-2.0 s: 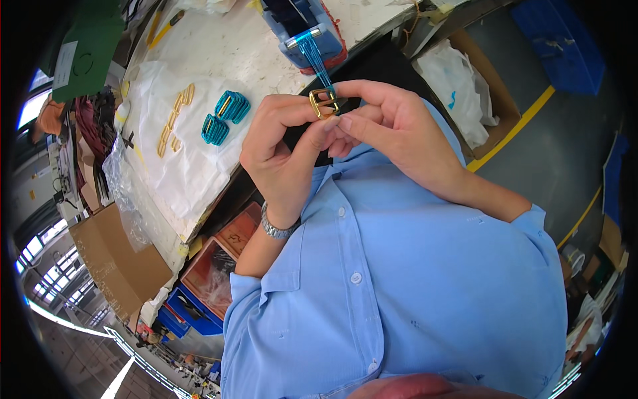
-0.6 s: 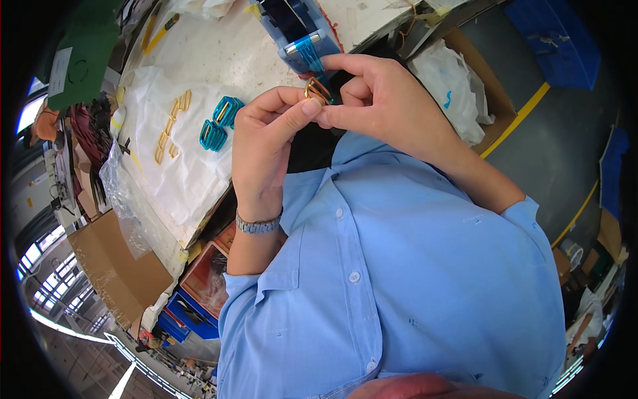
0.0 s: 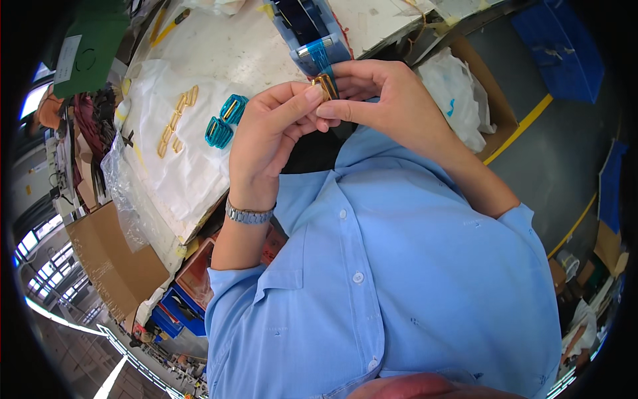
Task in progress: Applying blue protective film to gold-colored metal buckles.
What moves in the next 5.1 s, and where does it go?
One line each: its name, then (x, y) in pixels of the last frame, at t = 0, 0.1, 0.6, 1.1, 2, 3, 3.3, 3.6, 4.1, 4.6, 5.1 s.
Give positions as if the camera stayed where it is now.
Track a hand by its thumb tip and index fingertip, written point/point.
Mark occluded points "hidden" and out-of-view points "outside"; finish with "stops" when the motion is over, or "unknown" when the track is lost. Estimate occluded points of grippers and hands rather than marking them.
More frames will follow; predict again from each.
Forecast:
left hand: (309, 88)/(321, 98) (309, 83)/(320, 97) (313, 68)/(322, 84) (318, 63)/(324, 78) (338, 104)/(319, 86) (324, 90)/(308, 73) (322, 97)/(315, 87) (324, 107)/(322, 98) (311, 88)/(316, 84) (297, 68)/(306, 74) (295, 65)/(307, 89)
right hand: (323, 112)/(318, 85) (322, 109)/(317, 85) (316, 98)/(326, 84) (319, 99)/(327, 83) (326, 75)/(317, 80) (321, 75)/(312, 80) (318, 79)/(310, 84) (325, 93)/(318, 94) (339, 107)/(324, 106) (327, 102)/(314, 78) (323, 113)/(317, 90)

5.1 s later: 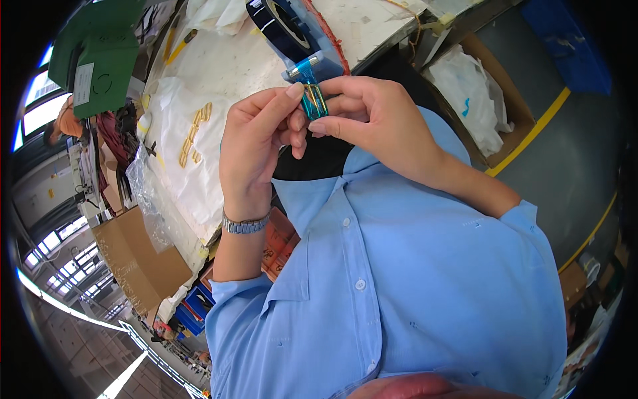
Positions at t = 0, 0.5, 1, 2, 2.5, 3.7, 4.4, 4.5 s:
gold metal buckle with blue film: (314, 102) (314, 99) (314, 93) (319, 89) (324, 106) (318, 93) (337, 110) (339, 111)
left hand: (289, 83)/(303, 104) (294, 78)/(294, 107) (298, 72)/(303, 93) (312, 112)/(312, 103) (332, 120)/(323, 121) (314, 99)/(319, 95) (336, 112)/(339, 112) (333, 122)/(338, 117)
right hand: (318, 126)/(314, 104) (314, 125)/(315, 90) (312, 116)/(307, 96) (312, 103)/(311, 92) (314, 118)/(316, 111) (326, 112)/(313, 99) (342, 122)/(333, 107) (343, 132)/(334, 102)

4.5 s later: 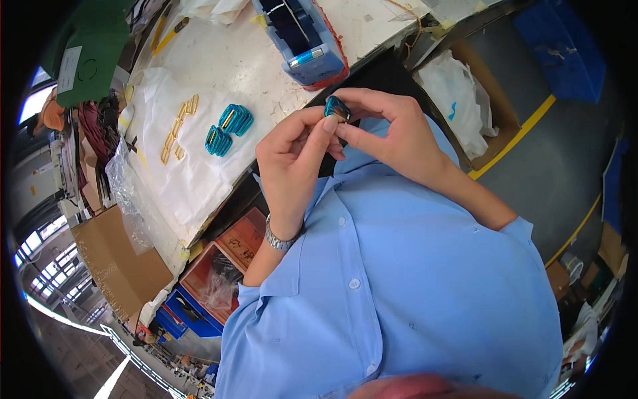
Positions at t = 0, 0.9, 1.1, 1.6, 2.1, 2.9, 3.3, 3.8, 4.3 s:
gold metal buckle with blue film: (337, 109) (332, 134) (325, 135) (316, 141) (318, 146) (214, 138) (226, 124) (226, 131) (223, 134)
left hand: (331, 120)/(335, 116) (318, 129)/(324, 132) (305, 130)/(317, 134) (313, 149)/(301, 135) (322, 164)/(298, 144) (213, 144)/(200, 139) (239, 139)/(220, 139) (234, 143)/(221, 129) (228, 137)/(220, 127)
right hand: (340, 130)/(332, 100) (338, 129)/(331, 120) (332, 129)/(327, 124) (321, 131)/(321, 134) (312, 136)/(314, 146) (305, 146)/(301, 150) (322, 136)/(318, 141) (318, 146)/(313, 151) (298, 155)/(293, 158)

